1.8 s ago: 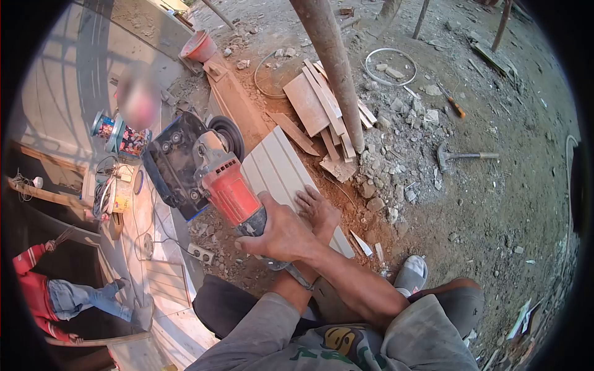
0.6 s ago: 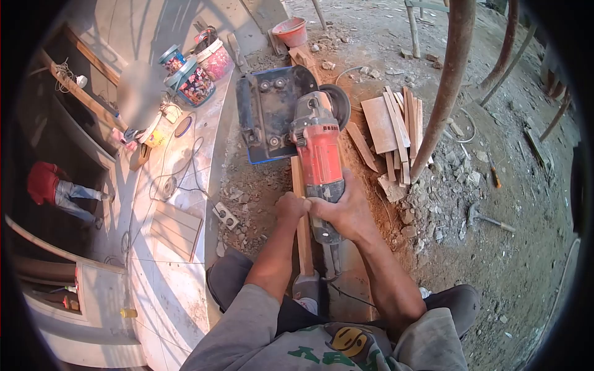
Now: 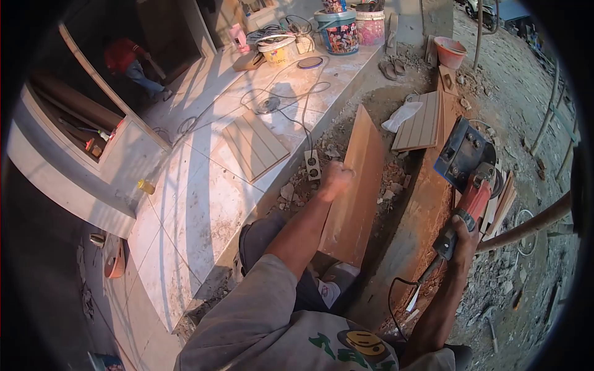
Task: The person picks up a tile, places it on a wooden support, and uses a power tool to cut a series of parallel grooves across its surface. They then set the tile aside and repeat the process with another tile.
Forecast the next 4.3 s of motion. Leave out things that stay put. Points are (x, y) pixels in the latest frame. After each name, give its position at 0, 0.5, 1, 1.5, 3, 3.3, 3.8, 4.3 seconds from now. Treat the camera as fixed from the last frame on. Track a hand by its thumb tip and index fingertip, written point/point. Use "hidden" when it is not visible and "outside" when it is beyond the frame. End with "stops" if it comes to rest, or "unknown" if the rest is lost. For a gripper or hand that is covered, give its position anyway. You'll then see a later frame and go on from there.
red angle grinder with guide plate: (475, 185) (463, 178) (448, 177) (439, 174) (431, 169) (444, 171) (468, 183) (471, 204)
beige striped tile: (355, 190) (265, 148) (199, 206) (198, 217) (218, 222) (217, 221) (230, 208) (230, 208)
left hand: (353, 173)/(349, 173) (249, 129)/(245, 139) (185, 194)/(180, 195) (190, 213)/(186, 215) (238, 239)/(225, 225) (241, 236)/(226, 223) (348, 172)/(347, 177) (422, 153)/(415, 142)
right hand: (456, 218)/(461, 212) (445, 211)/(446, 207) (435, 209)/(437, 207) (427, 208)/(431, 205) (419, 211)/(421, 209) (423, 214)/(427, 208) (449, 215)/(451, 215) (450, 227)/(455, 228)

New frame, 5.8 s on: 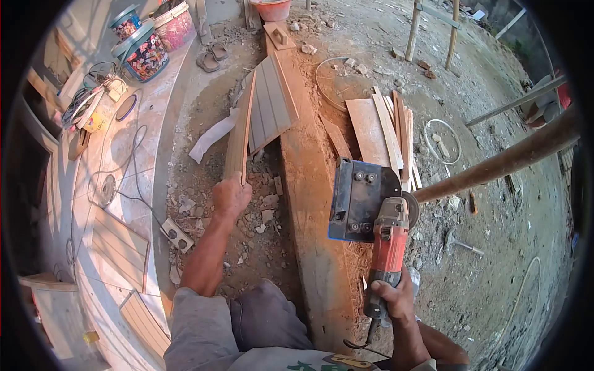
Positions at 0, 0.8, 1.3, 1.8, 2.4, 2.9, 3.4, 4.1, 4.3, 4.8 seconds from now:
red angle grinder with guide plate: (389, 225) (413, 257) (394, 258) (381, 254) (378, 241) (378, 240) (383, 244) (392, 268) (394, 263) (388, 263)
beige striped tile: (239, 134) (269, 210) (269, 208) (272, 206) (275, 204) (280, 204) (273, 206) (306, 226) (317, 219) (314, 220)
white plastic wrap: (213, 135) (213, 135) (213, 135) (213, 135) (213, 135) (213, 135) (213, 135) (213, 135) (213, 135) (275, 186)
left hand: (245, 185)/(238, 181) (294, 274)/(286, 266) (304, 270)/(302, 263) (263, 264)/(251, 262) (259, 252)/(245, 259) (260, 233)/(267, 246) (247, 232)/(257, 245) (273, 253)/(274, 267) (286, 246)/(288, 257) (281, 206)/(258, 195)
right hand: (374, 285)/(382, 261) (382, 331)/(393, 295) (369, 330)/(379, 299) (363, 320)/(374, 291) (360, 309)/(368, 284) (361, 309)/(370, 282) (362, 313)/(372, 285) (366, 332)/(380, 301) (369, 325)/(381, 297) (363, 324)/(375, 297)

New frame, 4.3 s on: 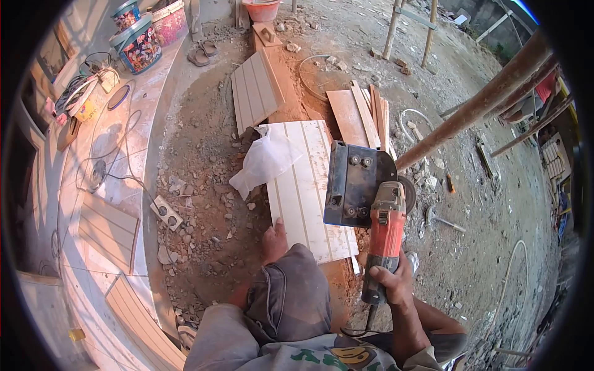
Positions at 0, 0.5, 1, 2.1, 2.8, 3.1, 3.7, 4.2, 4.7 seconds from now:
red angle grinder with guide plate: (386, 211) (380, 212) (377, 207) (359, 179) (342, 118) (337, 112) (337, 113) (340, 117) (335, 121)
white plastic wrap: (266, 161) (268, 158) (216, 143) (165, 179) stops
left hand: (279, 219)/(280, 232) (274, 179)/(252, 170) (208, 147)/(205, 156) (287, 196)/(280, 195) (282, 200)/(274, 197) (284, 199)/(276, 197) (278, 199)/(272, 195) (289, 198)/(269, 191) (288, 195)/(264, 193)
right hand: (373, 271)/(378, 249) (367, 271)/(372, 250) (365, 260)/(370, 242) (354, 221)/(360, 212) (338, 145)/(346, 144) (334, 138)/(336, 136) (335, 136)/(335, 132) (333, 142)/(332, 137) (330, 141)/(336, 136)

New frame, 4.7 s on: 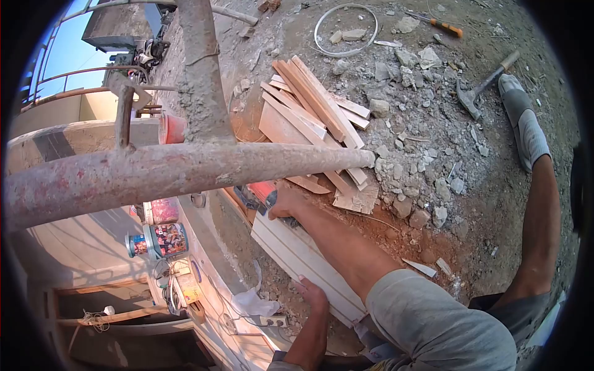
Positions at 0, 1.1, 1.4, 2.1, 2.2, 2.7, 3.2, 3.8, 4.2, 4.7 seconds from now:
red angle grinder with guide plate: (258, 190) (252, 166) (251, 166) (251, 165) (251, 164) (251, 164) (261, 206) stops
right hand: (271, 217)/(281, 187) (260, 208)/(259, 180) (250, 197)/(250, 181) (264, 203)/(259, 184) (264, 206)/(260, 181) (268, 207)/(266, 186) (273, 212)/(276, 196) (276, 214)/(279, 202) (276, 216)/(282, 194) (278, 217)/(284, 196)

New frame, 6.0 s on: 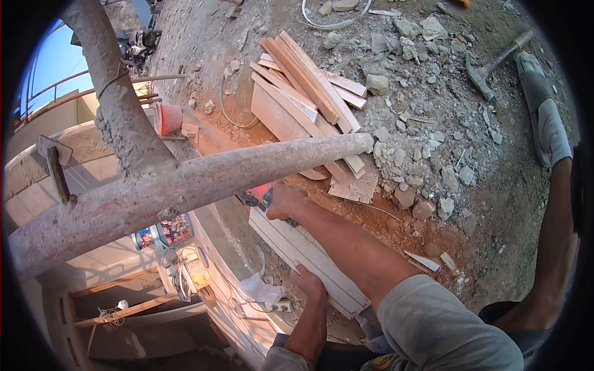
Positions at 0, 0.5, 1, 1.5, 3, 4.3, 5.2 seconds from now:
red angle grinder with guide plate: (256, 192) (258, 190) (256, 189) (254, 193) (262, 191) (267, 195) (275, 198)
right hand: (275, 215)/(283, 186) (279, 218)/(286, 189) (280, 218)/(287, 191) (273, 211)/(278, 185) (286, 225)/(293, 196) (295, 232)/(301, 203) (299, 241)/(307, 205)

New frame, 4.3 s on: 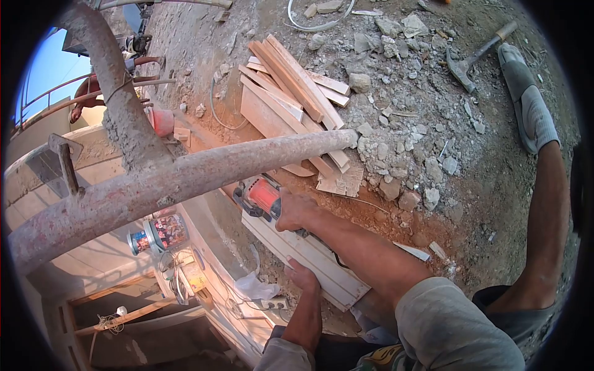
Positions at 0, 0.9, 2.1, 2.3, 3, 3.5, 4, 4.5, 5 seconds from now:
red angle grinder with guide plate: (257, 192) (264, 194) hidden hidden (274, 201) (277, 205) (279, 206) (284, 210) (287, 214)
left hand: (289, 257)/(294, 263) (290, 256)/(293, 263) (290, 257)/(295, 264) (290, 256)/(295, 263) (290, 256)/(294, 264) (292, 256)/(294, 265) (292, 256)/(293, 263) (293, 255)/(293, 264) (301, 256)/(286, 257)

